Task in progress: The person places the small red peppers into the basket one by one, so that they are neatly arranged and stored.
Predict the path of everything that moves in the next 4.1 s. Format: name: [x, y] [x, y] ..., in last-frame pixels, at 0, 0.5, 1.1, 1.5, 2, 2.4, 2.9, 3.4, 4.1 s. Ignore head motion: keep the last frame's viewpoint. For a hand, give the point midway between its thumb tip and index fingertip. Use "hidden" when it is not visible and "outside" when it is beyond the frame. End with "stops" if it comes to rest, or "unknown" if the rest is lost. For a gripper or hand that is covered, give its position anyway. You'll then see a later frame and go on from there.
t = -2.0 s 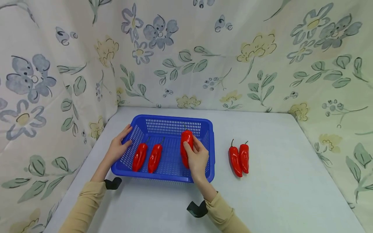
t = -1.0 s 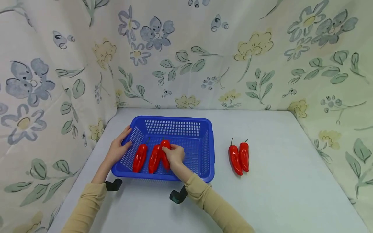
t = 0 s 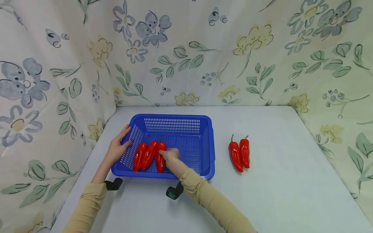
right hand: [162, 152] [166, 151] [166, 144] [166, 145] [178, 142] [191, 140] [212, 137] [236, 134] [250, 144]

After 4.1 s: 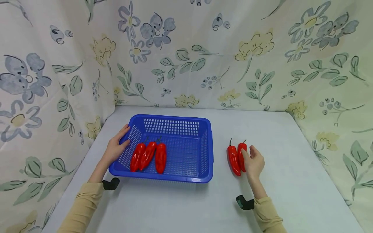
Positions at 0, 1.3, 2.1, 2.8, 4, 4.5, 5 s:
small red pepper: [242, 156] [244, 156] [249, 149] [238, 142] [198, 141] [181, 146] [171, 151]
right hand: [248, 148] [247, 154] [254, 147] [242, 138] [201, 138] [183, 141] [172, 148]

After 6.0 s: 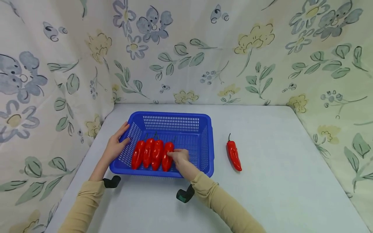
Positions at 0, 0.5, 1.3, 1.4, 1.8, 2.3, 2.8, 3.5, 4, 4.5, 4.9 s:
right hand: [169, 153] [170, 148] [176, 142] [177, 142] [187, 141] [204, 140] [224, 138] [241, 141] [237, 149] [234, 152] [235, 152]

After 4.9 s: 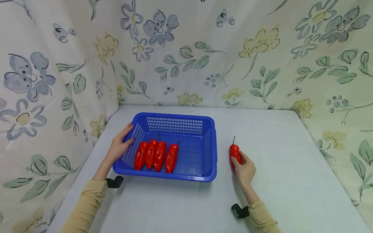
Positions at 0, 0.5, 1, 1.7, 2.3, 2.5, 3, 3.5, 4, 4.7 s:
small red pepper: [235, 159] [239, 154] [247, 146] [235, 139] [218, 137] [212, 137] [198, 137] [191, 142] [187, 150] [183, 155]
right hand: [238, 155] [242, 150] [251, 141] [239, 133] [221, 131] [215, 131] [201, 131] [193, 136] [188, 145] [182, 152]

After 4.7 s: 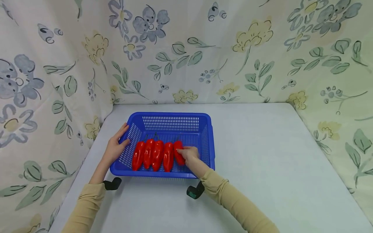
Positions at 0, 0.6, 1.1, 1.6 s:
right hand: [179, 150] [179, 150] [182, 148] [190, 144]

